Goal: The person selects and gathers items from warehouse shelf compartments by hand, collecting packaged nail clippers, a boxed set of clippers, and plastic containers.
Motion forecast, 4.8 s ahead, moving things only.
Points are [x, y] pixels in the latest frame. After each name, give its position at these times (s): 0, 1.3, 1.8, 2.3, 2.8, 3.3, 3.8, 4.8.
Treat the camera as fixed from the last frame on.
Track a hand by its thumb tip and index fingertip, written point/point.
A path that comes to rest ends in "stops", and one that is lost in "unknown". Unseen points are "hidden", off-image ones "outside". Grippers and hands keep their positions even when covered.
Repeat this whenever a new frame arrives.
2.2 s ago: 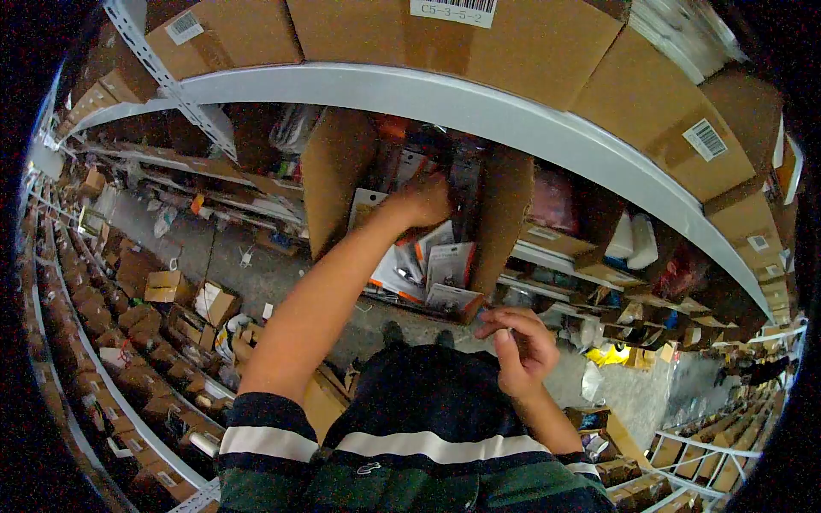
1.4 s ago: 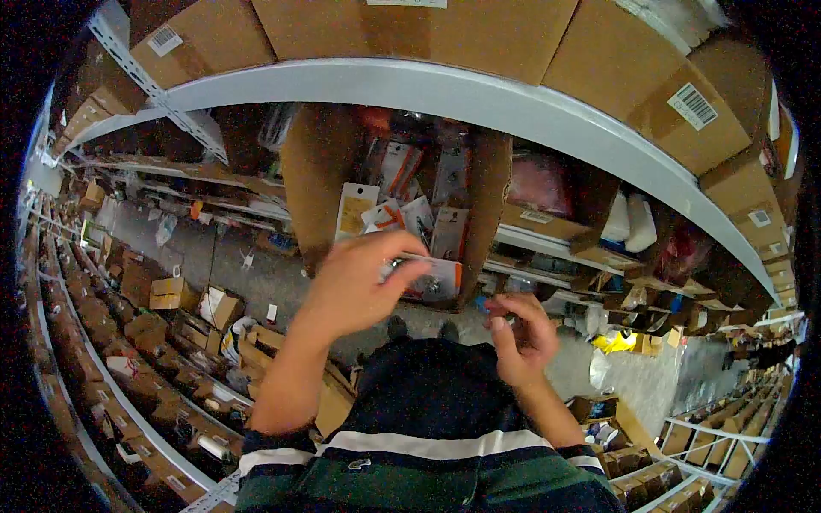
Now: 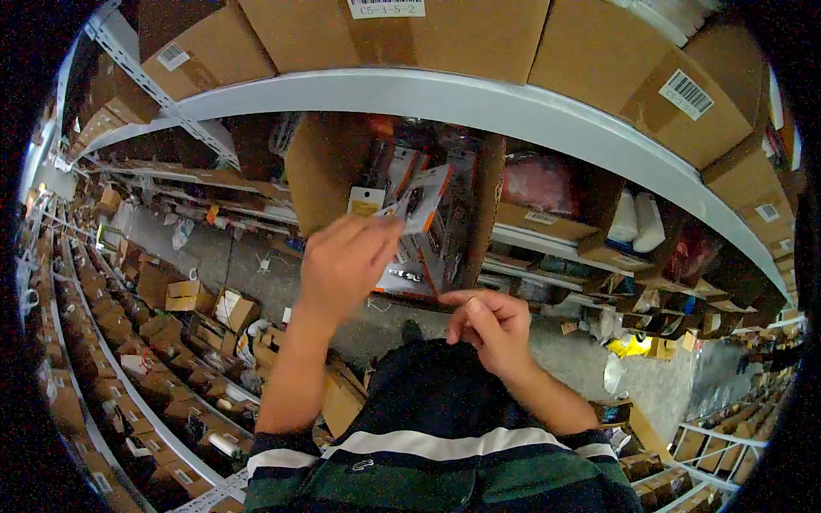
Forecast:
white and orange nail clipper pack: [422, 201] [434, 243] [434, 243] hidden hidden hidden hidden hidden
white and orange nail clipper pack: hidden hidden hidden [422, 285] [413, 295] [395, 286] hidden hidden
left hand: [392, 238]/[391, 227] [431, 173]/[443, 165] [453, 191]/[451, 172] [413, 364]/[421, 355] [388, 325]/[365, 278] [372, 343]/[372, 300] [451, 198]/[437, 189] [439, 210]/[428, 198]
right hand: [467, 298]/[444, 299] [455, 321]/[442, 319] [468, 313]/[453, 314] [463, 320]/[450, 313] [456, 319]/[450, 312] [499, 303]/[486, 291] [482, 325]/[472, 322] [481, 320]/[472, 318]

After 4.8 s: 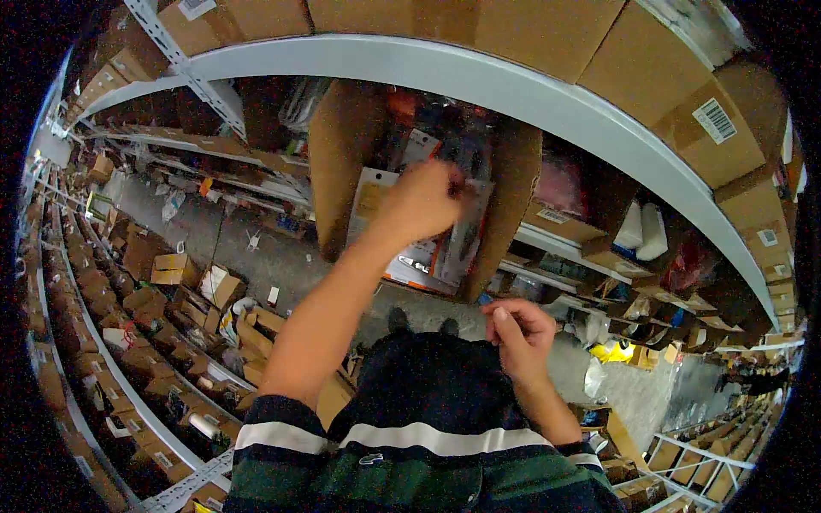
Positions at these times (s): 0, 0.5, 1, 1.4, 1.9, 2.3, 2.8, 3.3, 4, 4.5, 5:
white and orange nail clipper pack: [464, 212] [447, 264] [440, 234] [464, 235] [464, 235] hidden hidden hidden hidden hidden hidden
white and orange nail clipper pack: hidden hidden hidden hidden hidden [475, 206] [436, 296] [434, 215] hidden hidden hidden
white and orange nail clipper pack: hidden hidden hidden hidden hidden hidden [441, 215] hidden hidden [445, 219] [439, 332]
left hand: [458, 198]/[446, 185] [420, 222]/[418, 212] [409, 284]/[423, 268] [433, 191]/[440, 180] [436, 219]/[436, 211] [462, 221]/[451, 207] [396, 332]/[356, 293] [403, 275]/[411, 262] [451, 194]/[456, 183] [394, 244]/[408, 234] [389, 295]/[404, 299]
right hand: [496, 312]/[487, 310] [468, 311]/[459, 322] [490, 294]/[466, 297] [507, 308]/[483, 309] [513, 305]/[495, 305] [497, 306]/[483, 305] [470, 313]/[464, 316] [500, 291]/[466, 312] [515, 303]/[497, 318] [508, 297]/[493, 309] [468, 339]/[464, 337]

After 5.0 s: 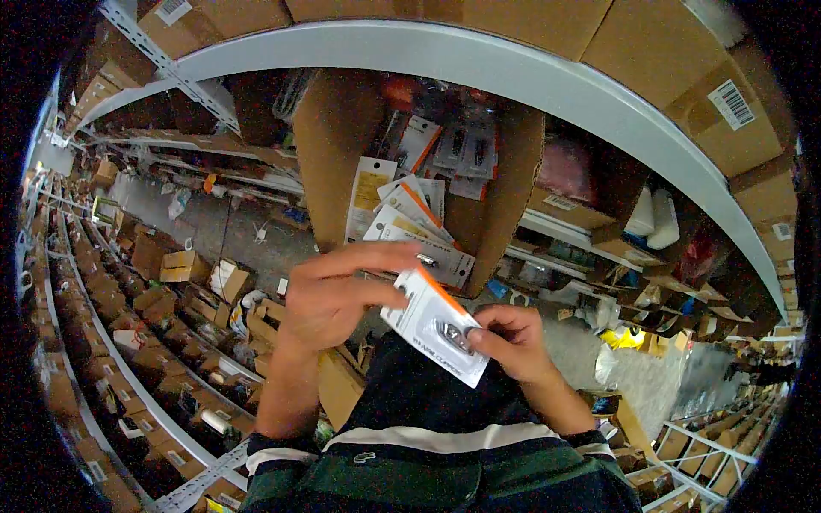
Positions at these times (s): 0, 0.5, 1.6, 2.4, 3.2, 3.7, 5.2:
white and orange nail clipper pack: [437, 328] [461, 254] hidden hidden hidden hidden hidden
stack of nail clipper packs: [413, 233] [413, 233] [413, 233] [413, 233] [446, 267] [441, 265] [555, 336]
left hand: [384, 291]/[399, 296] [433, 290]/[428, 269] [402, 154]/[412, 135] [417, 166]/[416, 141] [419, 266]/[441, 218] [396, 242]/[414, 226] [514, 384]/[518, 301]
right hand: [470, 334]/[466, 332] [489, 308]/[482, 297] [495, 313]/[483, 311] [492, 318]/[483, 317] [495, 311]/[490, 308] [480, 299]/[493, 281] [516, 373]/[524, 310]

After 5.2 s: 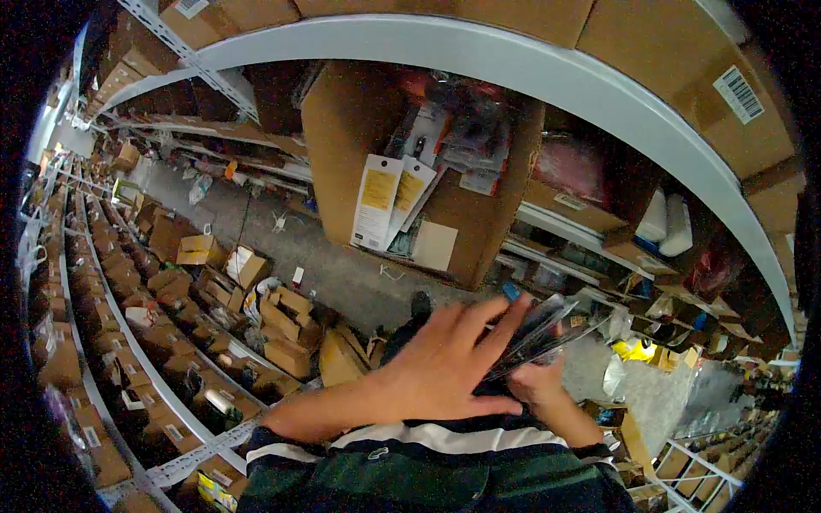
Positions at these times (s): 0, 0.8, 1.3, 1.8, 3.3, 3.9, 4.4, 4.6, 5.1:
stack of nail clipper packs: [545, 331] [569, 329] [563, 334] [524, 326] [542, 326] [549, 320] [545, 328] [545, 321] [545, 321]
pair of yellow-backed nail clipper packs: [387, 199] [393, 164] [448, 291] hidden hidden hidden hidden hidden hidden
left hand: [508, 382]/[516, 295] [374, 195]/[366, 167] [407, 311]/[381, 266] [454, 323]/[449, 288] [478, 355]/[481, 322] [480, 339]/[483, 325] [448, 320]/[445, 310] [391, 222]/[408, 205] [389, 204]/[392, 202]
right hand: [512, 371]/[527, 308] [562, 357]/[579, 295] [562, 356]/[545, 313] [541, 363]/[505, 308] [578, 349]/[538, 299] [592, 327]/[528, 282] [597, 334]/[517, 294] [596, 326]/[522, 285] unknown

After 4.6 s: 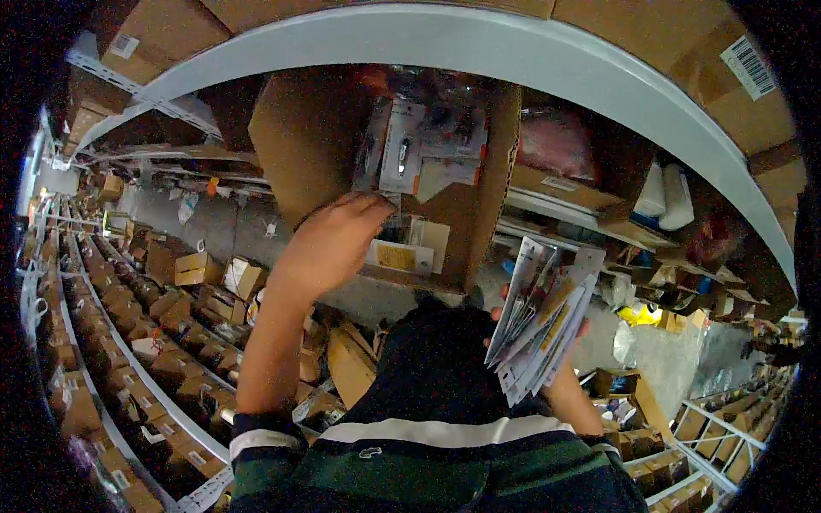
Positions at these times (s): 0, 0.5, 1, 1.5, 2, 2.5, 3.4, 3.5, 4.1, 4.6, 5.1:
stack of nail clipper packs: [543, 318] [542, 319] [541, 320] [545, 318] hidden hidden [538, 320] [538, 319] [548, 320] [553, 317] [577, 334]
clear plastic pack of metal clippers: [394, 227] [394, 227] [396, 224] [396, 219] [398, 226] [399, 229] [407, 228] [404, 226] [399, 212] [375, 227] [482, 382]
left hand: [368, 232]/[383, 212] [364, 211]/[368, 208] [395, 213]/[388, 214] [394, 213]/[389, 206] [390, 234]/[386, 223] [397, 231]/[409, 214] [398, 231]/[416, 202] [396, 233]/[412, 201] [401, 236]/[402, 209] [384, 226]/[376, 199] [491, 390]/[490, 370]

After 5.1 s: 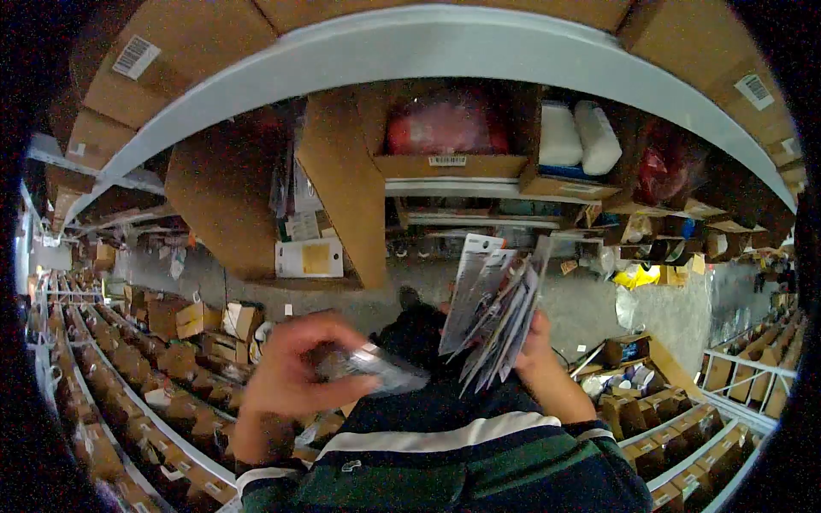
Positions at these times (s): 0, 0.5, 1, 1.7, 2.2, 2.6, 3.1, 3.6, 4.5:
stack of nail clipper packs: [495, 310] [536, 323] [525, 319] [564, 313] [573, 314] [546, 299] [509, 301] [509, 300] [491, 297]
clear plastic pack of metal clippers: [372, 369] [451, 317] [447, 308] [502, 116] [488, 134] hidden hidden hidden hidden
yellow-backed nail clipper pack: [310, 258] [310, 258] [310, 258] [310, 258] [310, 258] [310, 258] [319, 258] [314, 259] [357, 226]
left hand: [370, 375]/[357, 354] [455, 313]/[445, 297] [437, 301]/[434, 289] [501, 112]/[498, 92] [494, 114]/[490, 98] [338, 327]/[341, 313] [304, 270]/[302, 255] [286, 283]/[285, 275] [343, 190]/[349, 172]
right hand: [535, 312]/[470, 276] [588, 310]/[512, 276] [574, 315]/[500, 273] [616, 311]/[545, 257] [620, 321]/[553, 264] [592, 292]/[517, 267] [562, 292]/[488, 262] [554, 306]/[508, 257] [536, 299]/[481, 258]

